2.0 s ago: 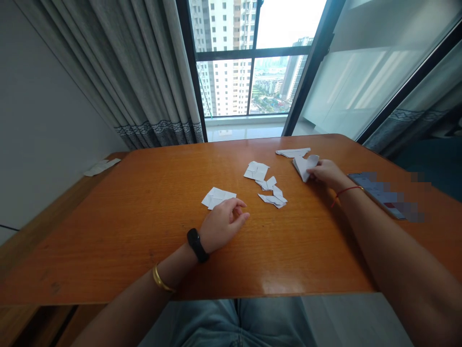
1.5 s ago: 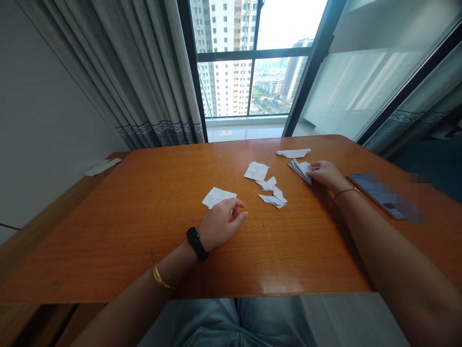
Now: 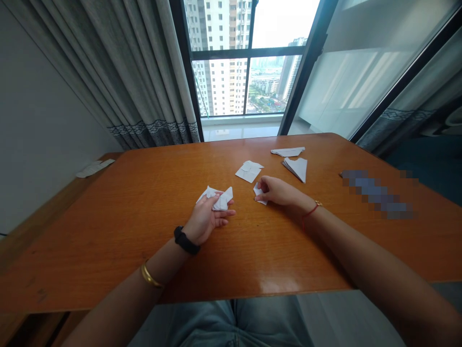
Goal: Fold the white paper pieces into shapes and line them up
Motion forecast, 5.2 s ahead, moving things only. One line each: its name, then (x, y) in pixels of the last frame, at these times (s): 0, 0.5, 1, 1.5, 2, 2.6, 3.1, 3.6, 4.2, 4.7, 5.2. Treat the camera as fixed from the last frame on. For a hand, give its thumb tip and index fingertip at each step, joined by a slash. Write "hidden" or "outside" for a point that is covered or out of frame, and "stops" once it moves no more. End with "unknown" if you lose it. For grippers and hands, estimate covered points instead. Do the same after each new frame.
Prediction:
winged folded paper piece: (221, 200) (236, 220) (216, 196) (214, 195) (241, 225) (232, 200) (234, 208) (235, 207) (308, 195) stops
winged folded paper piece: (259, 193) (238, 212) (215, 193) (212, 192) (241, 222) (231, 199) (234, 207) (233, 206) (308, 194) stops
winged folded paper piece: (251, 168) (251, 168) (250, 182) (250, 180) (242, 213) (234, 198) (234, 207) (235, 206) (308, 194) stops
square folded paper: (248, 173) (248, 173) (246, 191) (240, 199) (240, 199) (240, 199) (240, 199) (240, 199) (240, 199) (245, 202) (255, 183)
square folded paper stack: (206, 196) (206, 196) (206, 196) (206, 196) (206, 196) (206, 196) (206, 196) (206, 196) (206, 196) (217, 203) (219, 198)
left hand: (220, 196)/(224, 194) (232, 198)/(247, 211) (215, 192)/(218, 191) (212, 190)/(217, 189) (241, 212)/(249, 224) (232, 198)/(232, 198) (233, 216)/(232, 203) (236, 214)/(226, 192) (234, 208)/(229, 194) (216, 203)/(209, 189) (220, 197)/(217, 191)
right hand: (256, 200)/(258, 190) (236, 211)/(239, 204) (251, 184)/(257, 190) (255, 181)/(259, 179) (237, 206)/(234, 194) (237, 203)/(239, 194) (238, 212)/(235, 209) (242, 208)/(241, 205) (313, 200)/(314, 195) (252, 195)/(264, 196) (261, 185)/(266, 185)

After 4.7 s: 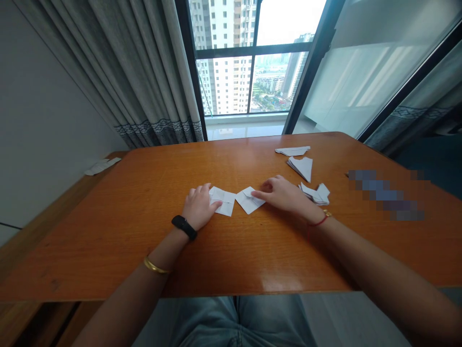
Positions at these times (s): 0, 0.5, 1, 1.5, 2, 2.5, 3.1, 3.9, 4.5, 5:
square folded paper: (250, 200) (261, 181) (242, 203) (235, 193) (236, 197) (237, 198) (255, 170) (287, 140) (292, 139) (292, 139)
square folded paper stack: (222, 200) (224, 195) (235, 203) (234, 196) (236, 198) (237, 199) (255, 171) (288, 142) (292, 140) (292, 140)
left hand: (220, 201)/(213, 187) (224, 196)/(222, 190) (231, 192)/(238, 196) (229, 191)/(230, 184) (236, 206)/(227, 186) (235, 208)/(228, 183) (235, 201)/(225, 182) (243, 222)/(252, 208) (238, 205)/(239, 200) (239, 214)/(236, 219)
right hand: (256, 194)/(269, 195) (265, 184)/(270, 183) (256, 199)/(248, 207) (249, 189)/(242, 192) (242, 201)/(241, 194) (239, 207)/(245, 206) (262, 166)/(263, 171) (293, 135)/(300, 130) (242, 205)/(241, 206) (241, 212)/(244, 217)

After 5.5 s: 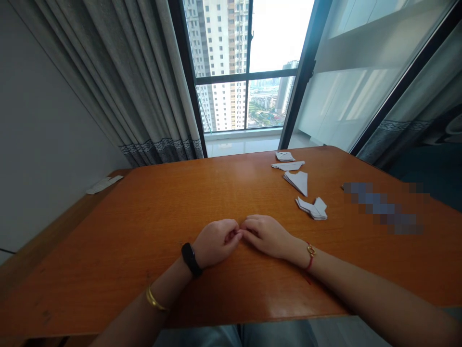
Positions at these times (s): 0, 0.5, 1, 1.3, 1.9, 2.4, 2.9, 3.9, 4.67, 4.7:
triangular folded paper stack: (298, 181) (298, 181) (298, 181) (298, 181) (298, 181) (298, 181) (298, 181) (298, 181) (286, 203) (288, 203)
long folded paper stack: (289, 166) (289, 166) (289, 166) (289, 166) (289, 166) (289, 166) (289, 166) (289, 166) (246, 208) (245, 211)
square folded paper: (285, 156) (285, 156) (285, 156) (285, 156) (285, 156) (285, 156) (285, 156) (280, 155) (218, 201) (212, 208)
square folded paper stack: (285, 157) (285, 157) (285, 157) (285, 157) (285, 157) (285, 157) (285, 157) (280, 155) (218, 202) (212, 209)
left hand: (239, 234)/(235, 240) (240, 234)/(237, 237) (238, 234)/(234, 240) (238, 237)/(234, 241) (236, 237)/(234, 243) (240, 240)/(235, 244) (235, 238)/(234, 243) (239, 238)/(236, 242) (239, 231)/(234, 215) (238, 230)/(231, 210)
right hand: (242, 231)/(242, 236) (241, 230)/(243, 233) (241, 233)/(243, 235) (241, 234)/(243, 236) (241, 235)/(243, 238) (241, 235)/(243, 239) (240, 236)/(243, 239) (278, 152)/(284, 144) (249, 180)/(247, 175) (252, 180)/(252, 173)

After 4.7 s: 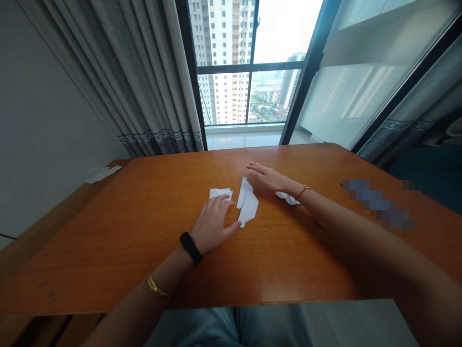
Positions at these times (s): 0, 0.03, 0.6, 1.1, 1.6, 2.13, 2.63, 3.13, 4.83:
triangular folded paper stack: (287, 198) (289, 198) (252, 201) (252, 201) hidden hidden hidden hidden hidden
long folded paper stack: (247, 201) (245, 204) (245, 204) (235, 223) (221, 191) (187, 228) (214, 200) (231, 207) hidden
winged folded paper piece: (311, 203) (311, 203) (311, 203) (311, 203) (311, 203) (311, 203) (350, 251) (287, 188) hidden
winged folded paper piece: (311, 202) (311, 202) (311, 202) (277, 202) hidden hidden hidden hidden hidden
square folded paper: (221, 194) (215, 200) (220, 209) (223, 208) hidden hidden hidden hidden hidden
square folded paper stack: (221, 195) (215, 201) (220, 211) hidden hidden hidden hidden hidden hidden
pile of folded white papers: hidden hidden hidden hidden (238, 207) (237, 207) (237, 207) (242, 207) (172, 180)
left hand: (239, 223)/(234, 208) (239, 223)/(232, 203) (224, 199)/(220, 177) (239, 223)/(228, 194) (226, 197)/(221, 180) (198, 231)/(186, 219) (218, 196)/(210, 187) (236, 220)/(223, 192) (191, 174)/(178, 163)
right hand: (251, 174)/(248, 170) (254, 174)/(253, 168) (268, 198)/(271, 173) (287, 212)/(285, 203) (253, 208)/(250, 201) (322, 233)/(321, 226) (339, 245)/(334, 235) (282, 178)/(288, 178) (254, 211)/(251, 200)

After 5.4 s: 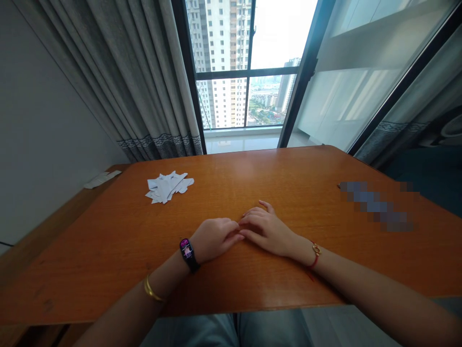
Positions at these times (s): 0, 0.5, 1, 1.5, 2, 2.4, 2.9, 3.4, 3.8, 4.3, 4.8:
left hand: (242, 237)/(236, 236) (242, 238)/(240, 240) (241, 242)/(236, 245) (239, 242)/(233, 246) stops
right hand: (242, 233)/(240, 230) (244, 235)/(243, 235) (243, 238)/(242, 238) stops

